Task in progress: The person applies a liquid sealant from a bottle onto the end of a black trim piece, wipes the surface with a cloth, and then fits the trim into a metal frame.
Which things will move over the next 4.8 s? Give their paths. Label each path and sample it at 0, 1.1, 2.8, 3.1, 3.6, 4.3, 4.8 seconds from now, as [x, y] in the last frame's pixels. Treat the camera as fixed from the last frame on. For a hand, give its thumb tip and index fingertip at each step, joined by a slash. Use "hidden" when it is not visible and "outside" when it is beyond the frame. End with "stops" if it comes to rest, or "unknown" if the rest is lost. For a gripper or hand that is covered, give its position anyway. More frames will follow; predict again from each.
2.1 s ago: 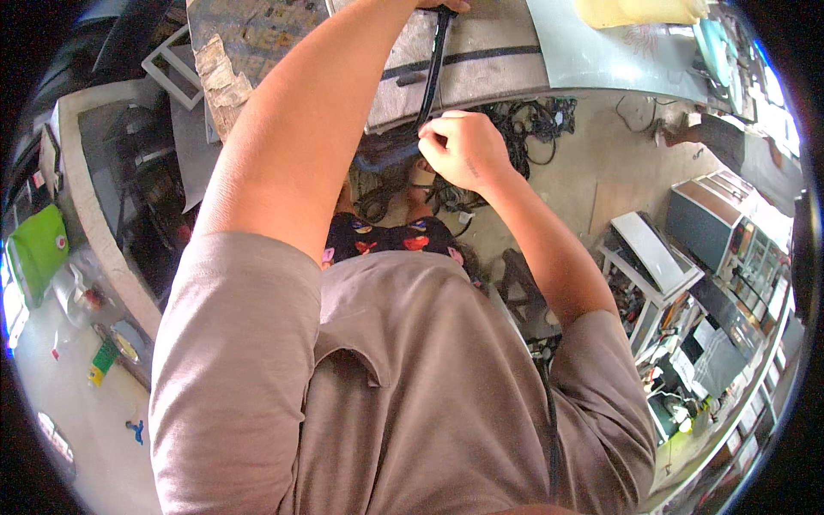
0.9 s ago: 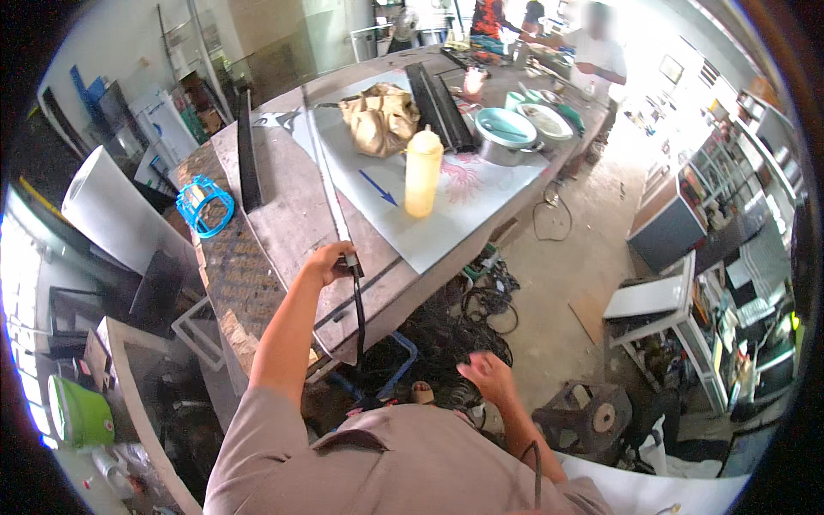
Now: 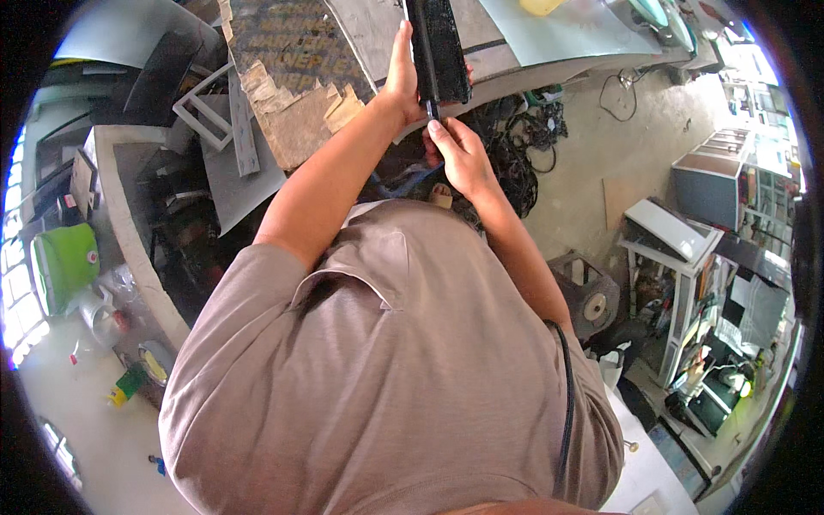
long black metal frame profile: [438, 32] [459, 58] [435, 43] [441, 45] [438, 46] [440, 54] outside
black rubber trim strip: [429, 90] [460, 125] [449, 132] [451, 133] [450, 138] [450, 144] [445, 140]
left hand: [398, 26]/[464, 56] [427, 58]/[483, 86] [421, 75]/[462, 79] [426, 81]/[465, 87] [422, 77]/[463, 84] [421, 80]/[461, 87] [419, 82]/[459, 93]
right hand: [436, 121]/[429, 137] [464, 144]/[456, 163] [456, 152]/[451, 171] [459, 152]/[456, 169] [456, 161]/[451, 181] [458, 162]/[452, 182] [452, 154]/[449, 169]

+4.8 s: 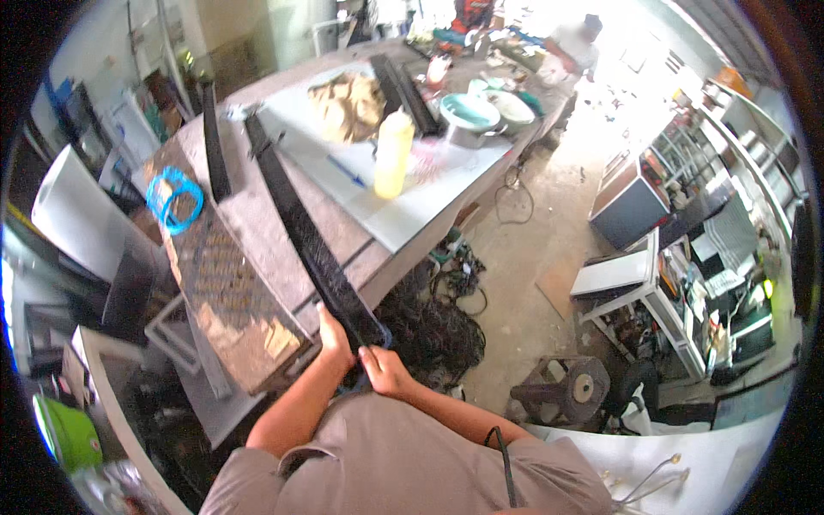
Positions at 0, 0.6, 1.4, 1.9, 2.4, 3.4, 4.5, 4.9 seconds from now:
long black metal frame profile: [299, 225] [297, 231] [302, 222] [307, 234] [310, 236] [308, 250] [291, 223] [292, 220]

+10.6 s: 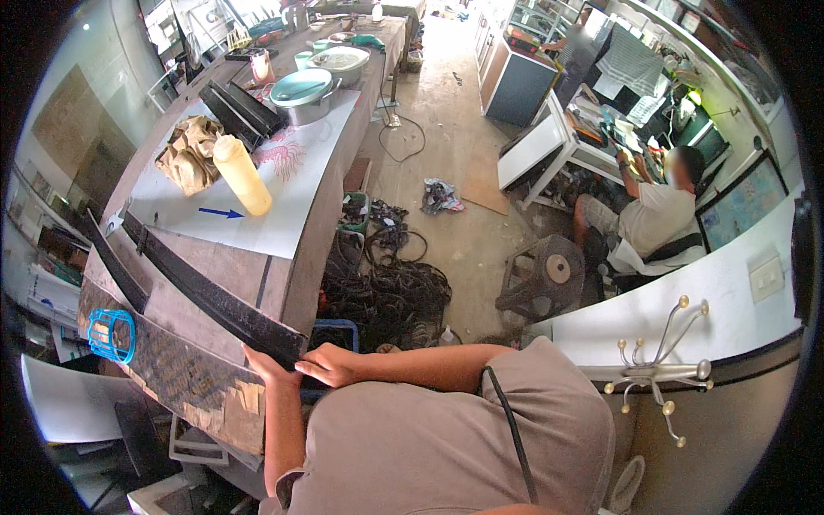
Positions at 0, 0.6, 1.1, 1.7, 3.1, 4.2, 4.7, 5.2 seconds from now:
long black metal frame profile: [193, 283] [191, 281] [189, 281] [232, 298] [229, 292] [134, 120] [179, 265] [192, 274]
black rubber trim strip: [290, 360] [293, 359] [299, 361] [305, 341] hidden [292, 346] [281, 324] [281, 343]
left hand: [247, 337]/[263, 317] [250, 337]/[266, 316] [249, 339]/[267, 317] [254, 332]/[275, 309] [287, 418]/[320, 416] [380, 500]/[384, 504] outside/[402, 513] [393, 499]/[400, 499]
right hand: [299, 368]/[307, 371] [300, 367]/[313, 369] [308, 368]/[315, 376] [308, 355]/[320, 362] [296, 353]/[283, 321] unknown

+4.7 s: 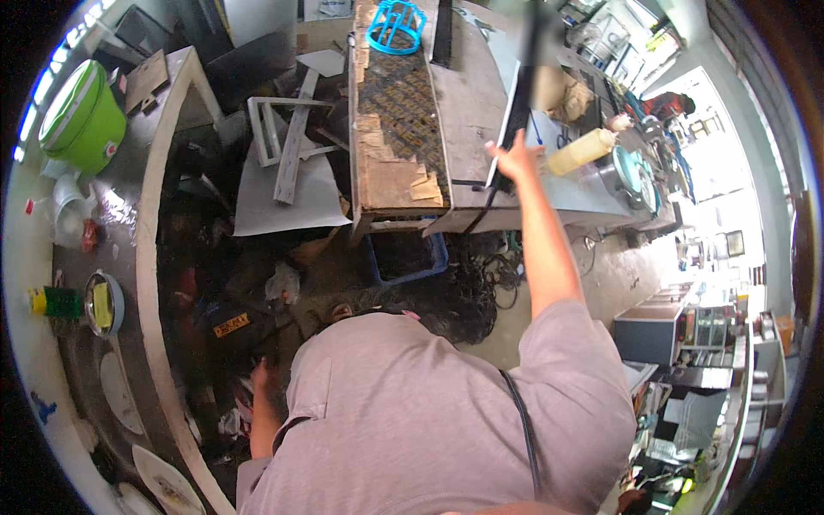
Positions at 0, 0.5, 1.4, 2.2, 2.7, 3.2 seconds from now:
long black metal frame profile: [518, 109] [512, 122] [512, 168] stops
black rubber trim strip: [485, 209] [480, 213] [480, 213] [480, 213] [480, 213] [449, 231]
left hand: [264, 354]/[270, 363] [282, 350]/[280, 356] [424, 156]/[391, 133] unknown
right hand: [489, 144]/[524, 130] [359, 314]/[364, 304] [511, 204]/[516, 210] [563, 150]/[583, 146] [503, 227]/[510, 230] [439, 269]/[440, 267]

